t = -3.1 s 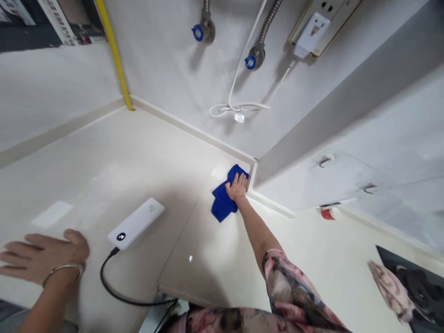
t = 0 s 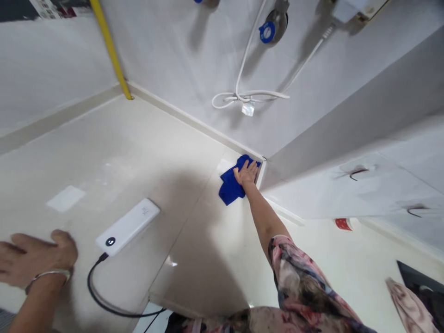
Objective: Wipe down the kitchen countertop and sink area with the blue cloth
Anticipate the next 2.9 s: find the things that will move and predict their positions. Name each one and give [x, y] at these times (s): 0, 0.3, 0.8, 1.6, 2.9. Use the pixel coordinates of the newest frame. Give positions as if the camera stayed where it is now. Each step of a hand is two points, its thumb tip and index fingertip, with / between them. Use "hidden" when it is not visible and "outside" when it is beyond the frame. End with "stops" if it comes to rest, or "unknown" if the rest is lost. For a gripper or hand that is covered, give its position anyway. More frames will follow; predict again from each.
blue cloth: [237, 179] [234, 186] [232, 243] [217, 192] [214, 210]
left hand: [57, 236]/[10, 239] [56, 233]/[10, 240] [61, 235]/[9, 240] [53, 236]/[9, 241] [47, 237]/[5, 243]
right hand: [236, 168]/[248, 161] [231, 177]/[244, 167] [227, 232]/[234, 211] [211, 183]/[214, 167] [208, 199]/[209, 182]

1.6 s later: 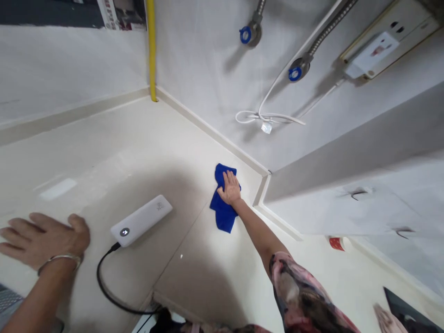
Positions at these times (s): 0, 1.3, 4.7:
blue cloth: [225, 197] [221, 215] [236, 214]
right hand: [220, 188]/[224, 173] [216, 203]/[219, 187] [231, 207]/[223, 190]

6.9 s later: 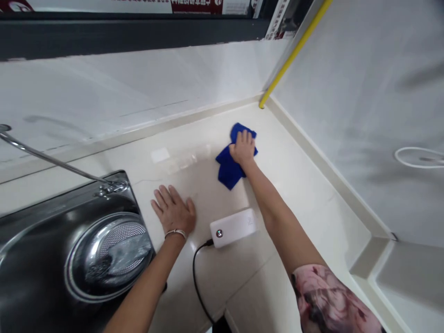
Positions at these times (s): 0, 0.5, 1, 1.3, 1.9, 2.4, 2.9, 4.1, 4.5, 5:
blue cloth: [236, 155] [184, 176] [266, 164] [271, 156] [227, 133] [150, 166] [172, 187] [148, 185] [169, 146] [275, 139]
left hand: [188, 199]/[169, 187] [186, 200]/[170, 190] [186, 199]/[168, 187] [186, 199]/[168, 188] [184, 201]/[168, 189] [187, 203]/[169, 191] [198, 207]/[190, 195] [198, 206]/[188, 194] [196, 204]/[186, 185] [197, 200]/[186, 181]
right hand: [232, 146]/[239, 134] [178, 170]/[168, 157] [268, 158]/[278, 148] [265, 155]/[278, 144] [219, 132]/[225, 117] [151, 178]/[132, 167] [186, 188]/[170, 195] [159, 192]/[138, 197] [169, 155]/[155, 143] [269, 144]/[272, 131]

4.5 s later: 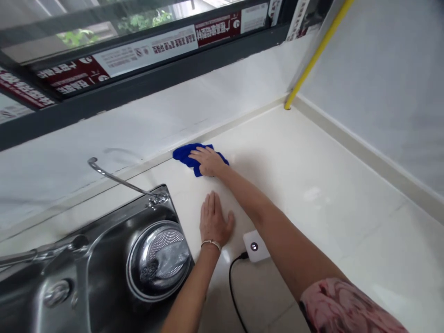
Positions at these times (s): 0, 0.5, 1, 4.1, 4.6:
blue cloth: [200, 158] [308, 138] [363, 177] outside outside
left hand: [228, 212]/[217, 194] [230, 208]/[218, 190] [233, 206]/[217, 189] [277, 197]/[264, 178] outside
right hand: [201, 166]/[188, 156] [302, 144]/[304, 130] [352, 188]/[355, 168] outside outside

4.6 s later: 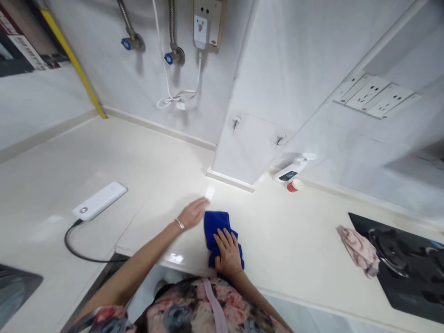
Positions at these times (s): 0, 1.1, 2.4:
blue cloth: [222, 239] [196, 202] [204, 157]
left hand: [200, 209]/[208, 203] [191, 192]/[187, 183] [210, 156]/[213, 153]
right hand: [220, 258]/[213, 234] [278, 264]/[287, 256] [276, 267]/[291, 258]

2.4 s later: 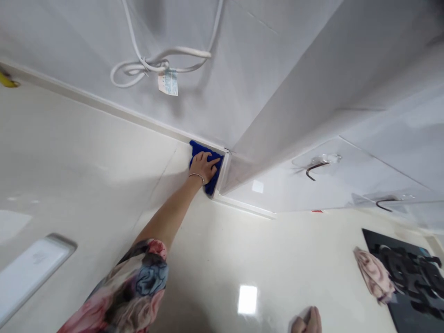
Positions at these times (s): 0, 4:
blue cloth: [207, 166] [219, 165]

